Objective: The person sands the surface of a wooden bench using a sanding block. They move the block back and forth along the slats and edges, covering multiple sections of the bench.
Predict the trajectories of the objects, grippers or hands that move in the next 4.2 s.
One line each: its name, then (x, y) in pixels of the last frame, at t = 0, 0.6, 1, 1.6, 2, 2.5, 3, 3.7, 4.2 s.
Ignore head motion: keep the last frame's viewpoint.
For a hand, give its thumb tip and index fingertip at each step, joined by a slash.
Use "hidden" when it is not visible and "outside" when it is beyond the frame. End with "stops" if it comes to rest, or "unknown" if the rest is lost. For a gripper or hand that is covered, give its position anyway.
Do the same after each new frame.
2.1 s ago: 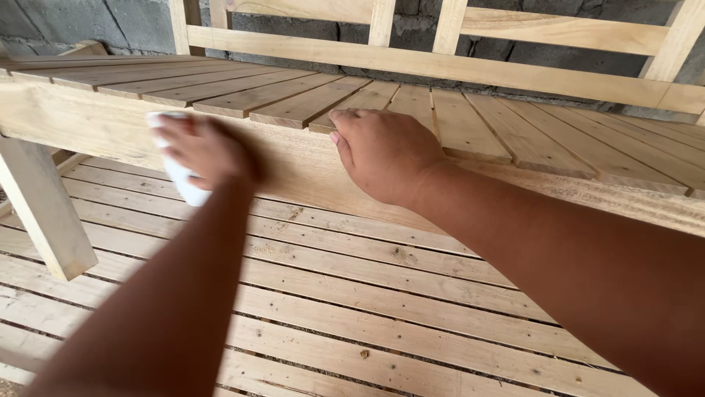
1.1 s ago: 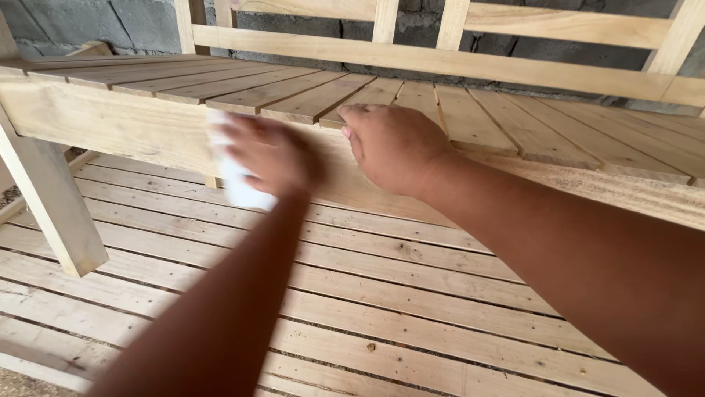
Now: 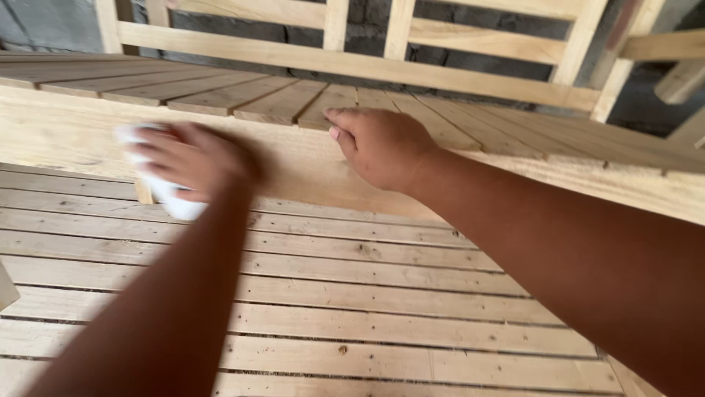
orange and white sandpaper sheet: (163, 172) (263, 181) (381, 196) (269, 184) (355, 188) (340, 186) (239, 168) (329, 182) (339, 184)
left hand: (194, 124)/(143, 136) (299, 144)/(251, 130) (435, 195)/(396, 160) (302, 140)/(251, 138) (391, 156)/(341, 142) (378, 154)/(333, 138) (268, 141)/(219, 139) (364, 149)/(312, 144) (383, 163)/(338, 146)
right hand: (335, 131)/(328, 117) (378, 142)/(363, 128) (437, 142)/(428, 123) (469, 148)/(455, 133) (469, 150)/(457, 135) (465, 149)/(454, 134) (469, 149)/(458, 134) (466, 149)/(454, 132) (463, 146)/(450, 132)

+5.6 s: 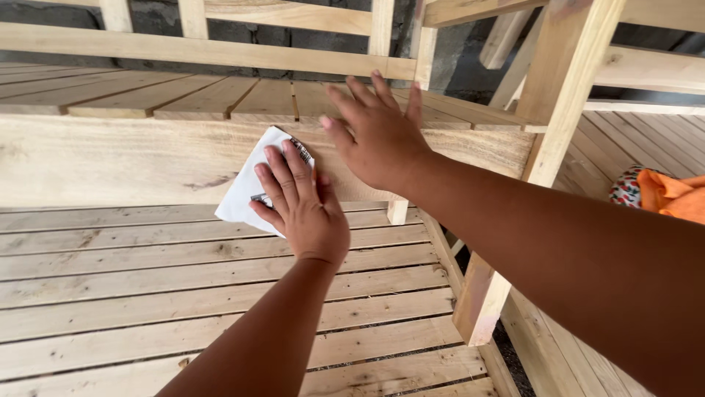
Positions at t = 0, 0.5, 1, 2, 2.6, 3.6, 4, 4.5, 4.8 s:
orange and white sandpaper sheet: (266, 182) (200, 182) (138, 178) (342, 181) (458, 233) (401, 165) (354, 180) (487, 161) (495, 167)
left hand: (324, 178)/(287, 147) (243, 153)/(194, 134) (170, 125)/(114, 124) (344, 144)/(344, 142) (258, 80)/(261, 72) (300, 109)/(300, 127) (383, 119)/(385, 117) (421, 138)/(422, 129) (429, 133)/(423, 134)
right hand: (327, 121)/(327, 85) (339, 128)/(328, 112) (340, 124)/(330, 110) (389, 149)/(374, 153) (449, 232)/(481, 212) (383, 142)/(427, 155) (316, 153)/(361, 134) (469, 145)/(485, 158) (460, 156)/(496, 161)

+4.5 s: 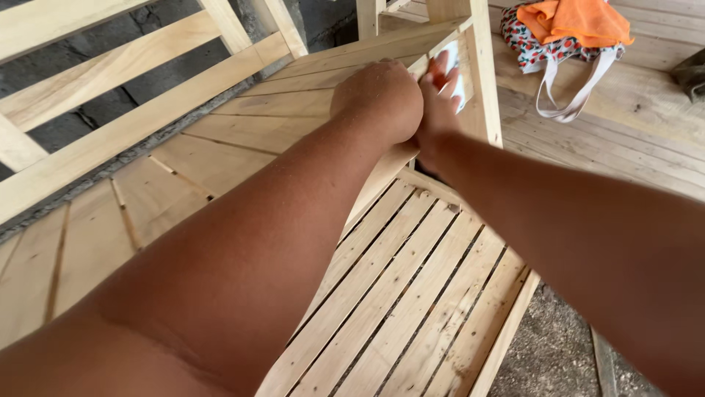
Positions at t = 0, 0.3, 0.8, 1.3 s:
orange and white sandpaper sheet: (446, 77) (455, 78) (410, 143) (449, 86)
left hand: (404, 93)/(391, 85) (409, 84)/(394, 89) (421, 65)/(401, 89) (419, 68)/(392, 83)
right hand: (427, 73)/(438, 76) (421, 89)/(448, 73) (355, 142)/(373, 117) (408, 83)/(439, 64)

